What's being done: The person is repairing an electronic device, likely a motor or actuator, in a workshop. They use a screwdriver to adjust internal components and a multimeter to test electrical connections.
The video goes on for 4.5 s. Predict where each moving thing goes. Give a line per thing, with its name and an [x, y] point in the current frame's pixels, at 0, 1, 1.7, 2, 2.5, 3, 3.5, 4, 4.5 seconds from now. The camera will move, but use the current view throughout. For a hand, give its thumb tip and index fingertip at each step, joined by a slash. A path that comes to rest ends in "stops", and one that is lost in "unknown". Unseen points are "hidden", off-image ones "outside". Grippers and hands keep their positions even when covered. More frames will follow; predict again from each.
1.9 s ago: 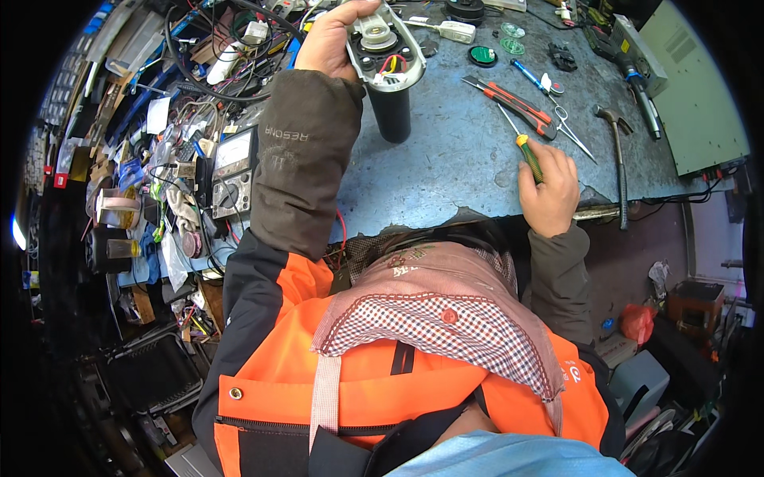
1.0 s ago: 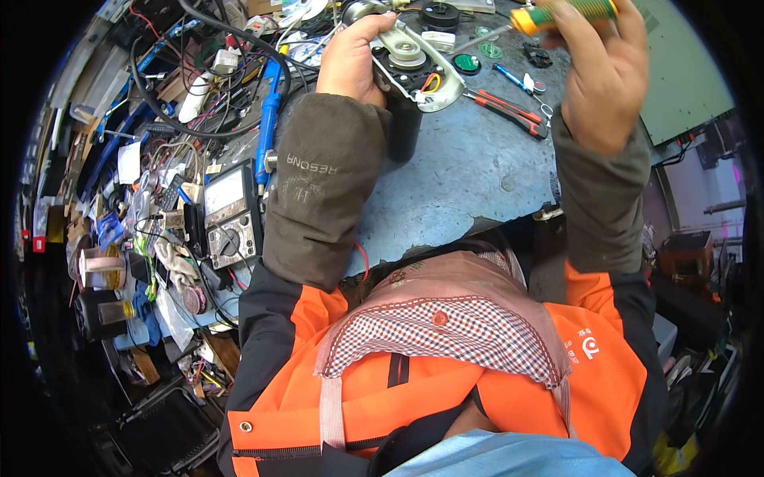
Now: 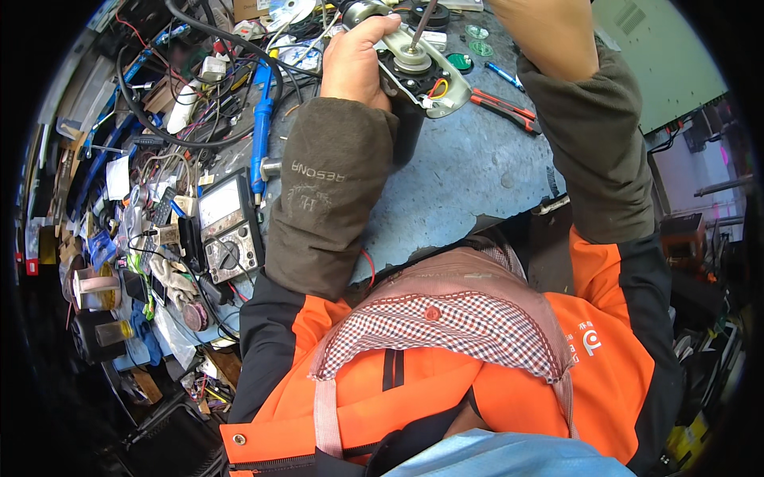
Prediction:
opened black and grey massage gun: [413, 81] [415, 81] [419, 79] [416, 76] [424, 73] [422, 72] [420, 72] [433, 68] [407, 42]
yellow and green screwdriver: [430, 10] [419, 20] [425, 13] [423, 11] [438, 9] [442, 8] outside outside outside
left hand: [384, 18]/[392, 18] [385, 22]/[395, 23] [390, 18]/[401, 18] [386, 17]/[397, 16] [398, 19]/[410, 18] [393, 15]/[403, 15] [393, 6]/[387, 3] [398, 7]/outside outside

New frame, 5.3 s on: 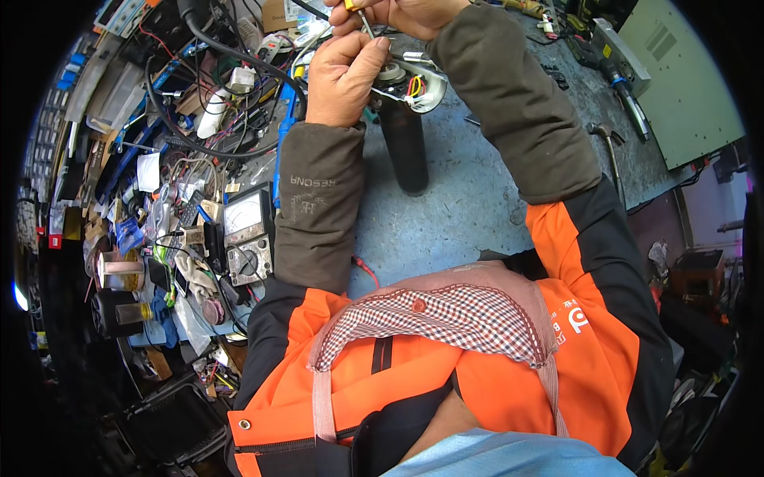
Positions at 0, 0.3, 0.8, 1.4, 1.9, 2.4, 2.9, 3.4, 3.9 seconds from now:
opened black and grey massage gun: [398, 103] [398, 101] [393, 99] [384, 102] [387, 94] [395, 98] [391, 97] [402, 104] [408, 119]
yellow and green screwdriver: [355, 6] [357, 6] [346, 8] [338, 13] [335, 10] [346, 12] [343, 11] [363, 27] [367, 38]
left hand: [384, 40]/[383, 60] [388, 41]/[382, 62] [380, 37]/[380, 58] [368, 38]/[370, 61] [363, 33]/[369, 50] [375, 38]/[365, 64] [375, 37]/[374, 60] [381, 42]/[383, 61] [378, 53]/[386, 66]
right hand: outside outside outside [406, 90]/[398, 77] [411, 81]/[409, 71] [393, 66]/[396, 56] [450, 43]/[425, 34] [529, 282]/[521, 272] [503, 257]/[497, 242]

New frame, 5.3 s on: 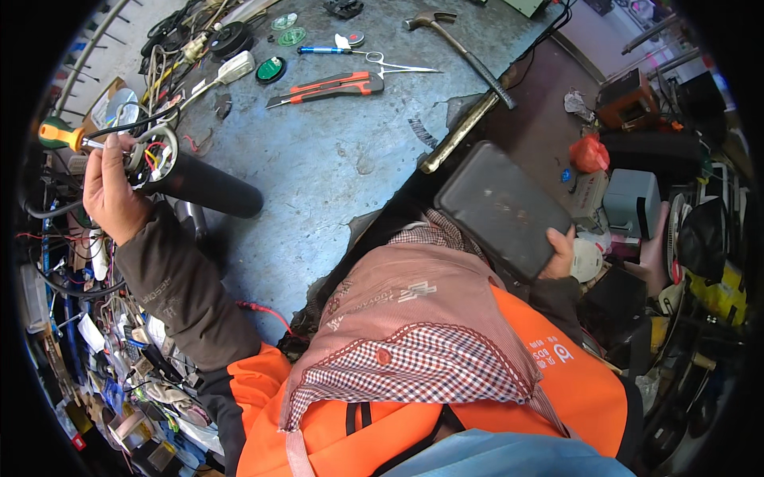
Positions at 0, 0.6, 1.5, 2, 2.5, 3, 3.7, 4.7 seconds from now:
opened black and grey massage gun: [170, 171] [179, 154] [135, 193] [134, 179] stops
yellow and green screwdriver: [74, 138] [77, 114] [51, 168] [46, 159] stops
black plastic tool case: [504, 209] [532, 47] outside outside outside outside outside outside
left hand: [107, 141]/[123, 143] [115, 119]/[131, 126] [81, 172]/[91, 181] [80, 155]/[92, 170] [78, 161]/[93, 164] [77, 158]/[93, 162] [77, 154]/[90, 160] [73, 160]/[88, 160]
right hand: [551, 233]/[553, 204] [568, 68]/[569, 69] [503, 60]/[524, 42] [447, 100]/[437, 78] [452, 106]/[435, 83] [457, 100]/[439, 77] [457, 100]/[441, 76] [456, 106]/[441, 82]

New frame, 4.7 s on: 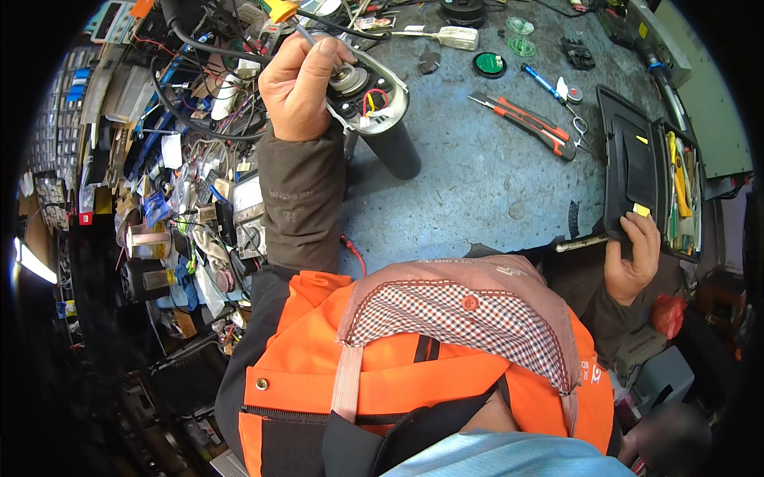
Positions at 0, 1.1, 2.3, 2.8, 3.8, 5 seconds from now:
opened black and grey massage gun: [372, 105] [374, 104] [375, 107] [468, 190] [448, 181] [448, 181]
yellow and green screwdriver: [282, 11] [277, 17] [289, 1] [528, 82] [362, 77] [374, 113]
black plastic tool case: [648, 174] [651, 177] [683, 171] [676, 200] stops
left hand: [326, 43]/[342, 55] [313, 52]/[330, 65] [376, 29]/[388, 36] [362, 205]/[340, 195] [289, 154]/[294, 168] [364, 128]/[357, 120]
right hand: [620, 237]/[625, 218] [617, 246]/[622, 227] [693, 226]/[725, 245] [695, 289]/[708, 302] [560, 246]/[562, 239] [552, 179]/[557, 175]

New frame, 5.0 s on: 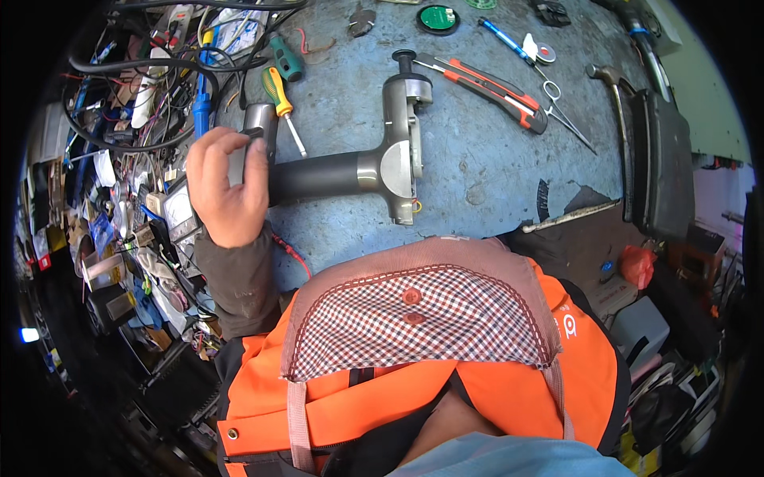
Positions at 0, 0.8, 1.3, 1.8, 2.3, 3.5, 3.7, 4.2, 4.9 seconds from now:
opened black and grey massage gun: [384, 167] [404, 146] [358, 154] stops
yellow and green screwdriver: [283, 105] [283, 105] [283, 105] [283, 105] [261, 109] [491, 198] [483, 197] [484, 198] [469, 209]
yellow-handled long-nose pliers: hidden [568, 300] [430, 303] [379, 314] [376, 328] [376, 271] [374, 270] [372, 269] [366, 266]
left hand: [255, 143]/[241, 137] [385, 193]/[439, 153] [452, 334]/[455, 306] [380, 347]/[391, 323] [372, 356]/[367, 352] [366, 301]/[375, 283] [365, 303]/[373, 283] [363, 300]/[372, 281] [359, 294]/[357, 273]
right hand: [517, 153]/[522, 148] [548, 337]/[551, 324] [443, 348]/[443, 336] [362, 188]/[351, 176] [250, 155]/[250, 133] [514, 261]/[546, 245] [503, 260]/[533, 246] [501, 258]/[532, 247] [479, 272]/[499, 263]

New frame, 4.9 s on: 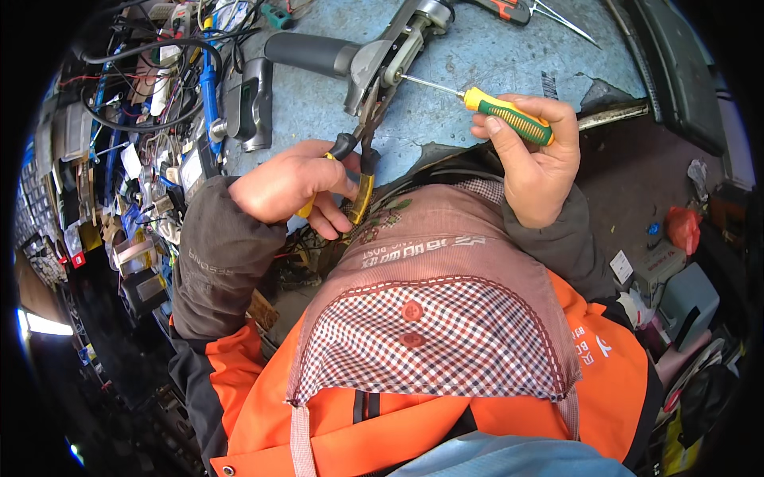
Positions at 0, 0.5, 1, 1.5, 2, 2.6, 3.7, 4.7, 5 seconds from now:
yellow and green screwdriver: [480, 101] [470, 104] [469, 106] [470, 108] [460, 114] [449, 119] [465, 115] [451, 105] [452, 108]
yellow-handled long-nose pliers: [357, 149] [355, 151] [376, 180] [340, 164] [318, 157] [313, 173] [271, 153] [277, 71] hidden
left hand: [347, 175]/[353, 170] [332, 187]/[358, 175] [348, 231]/[406, 196] [315, 200]/[346, 174] [309, 180]/[319, 182] [300, 192]/[316, 186] [260, 180]/[256, 163] [242, 36]/[269, 18] outside
right hand: [491, 122]/[512, 103] [478, 128]/[496, 109] [474, 132]/[492, 111] [463, 137]/[478, 117] [442, 149]/[456, 129] [427, 156]/[436, 135] [448, 141]/[463, 119] [440, 132]/[453, 110] [433, 135]/[445, 115]

